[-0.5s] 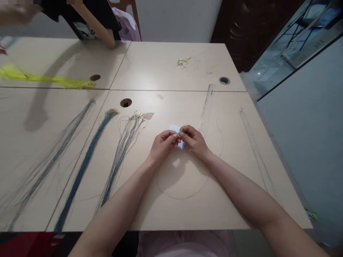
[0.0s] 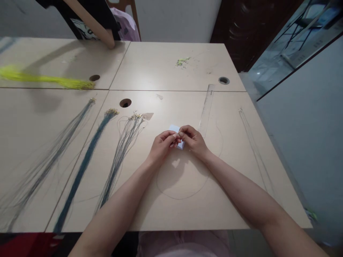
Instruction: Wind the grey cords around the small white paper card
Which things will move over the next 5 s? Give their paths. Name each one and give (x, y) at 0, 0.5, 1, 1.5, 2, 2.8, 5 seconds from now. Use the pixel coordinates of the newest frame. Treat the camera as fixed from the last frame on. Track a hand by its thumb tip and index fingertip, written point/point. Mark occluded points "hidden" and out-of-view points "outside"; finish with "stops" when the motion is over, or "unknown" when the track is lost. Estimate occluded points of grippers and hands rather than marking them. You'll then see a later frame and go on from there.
thin grey cord with metal clasp: (182, 198) (182, 198) (182, 199) (188, 195) (187, 198) outside (25, 205)
left hand: (177, 136)/(178, 138) (177, 136)/(178, 138) (175, 135)/(176, 138) (170, 132)/(170, 136) (170, 160)/(167, 164) outside outside
right hand: (180, 134)/(179, 136) (180, 135)/(180, 136) (182, 132)/(182, 133) (188, 125)/(187, 127) (196, 122)/(195, 124) (167, 145)/(168, 143) (73, 124)/(67, 125)

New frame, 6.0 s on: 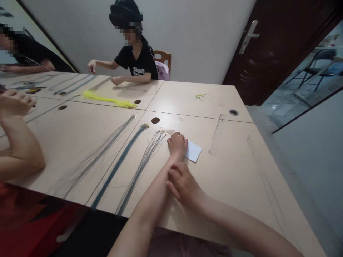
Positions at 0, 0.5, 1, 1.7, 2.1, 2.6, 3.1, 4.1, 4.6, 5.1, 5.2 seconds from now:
left hand: (186, 140)/(184, 139) (188, 140)/(186, 138) (189, 140)/(187, 139) (188, 140)/(188, 139) (188, 140)/(187, 139) (188, 140)/(187, 139) (187, 141)/(187, 139) (188, 141)/(187, 139) (189, 142)/(190, 138) (191, 152)/(194, 147) (192, 147)/(193, 145)
right hand: (171, 179)/(169, 171) (165, 185)/(163, 179) (173, 176)/(172, 168) (174, 175)/(174, 167) (176, 171)/(176, 166) (175, 171)/(175, 167) (173, 176)/(172, 172) (153, 219)/(149, 203) (160, 198)/(157, 176) (175, 166)/(173, 157) (173, 169)/(170, 160)

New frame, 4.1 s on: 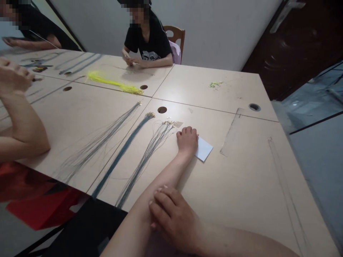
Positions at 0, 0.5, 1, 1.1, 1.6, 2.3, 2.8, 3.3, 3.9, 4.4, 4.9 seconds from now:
left hand: (197, 136)/(196, 134) (198, 137)/(199, 133) (200, 149)/(203, 143) (201, 144)/(202, 141) (204, 136)/(199, 136) (203, 137)/(199, 135) (202, 136)/(198, 135) (202, 136)/(201, 134) (170, 131)/(171, 131) stops
right hand: (154, 222)/(149, 204) (162, 198)/(161, 174) (181, 164)/(179, 153) (178, 167)/(176, 156) (124, 253)/(122, 226) outside/(104, 250) (159, 185)/(159, 175) (172, 170)/(166, 164) (185, 136)/(182, 136) (178, 130)/(175, 130) (177, 129)/(175, 130)

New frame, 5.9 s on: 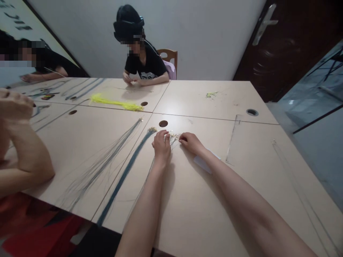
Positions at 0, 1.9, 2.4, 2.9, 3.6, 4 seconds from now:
thin grey cord with metal clasp: (173, 144) hidden (234, 170) (215, 156) stops
left hand: (168, 134)/(169, 133) (161, 187)/(149, 167) (228, 173)/(228, 166) (213, 158)/(213, 157) (211, 157)/(212, 156) (212, 160)/(213, 160)

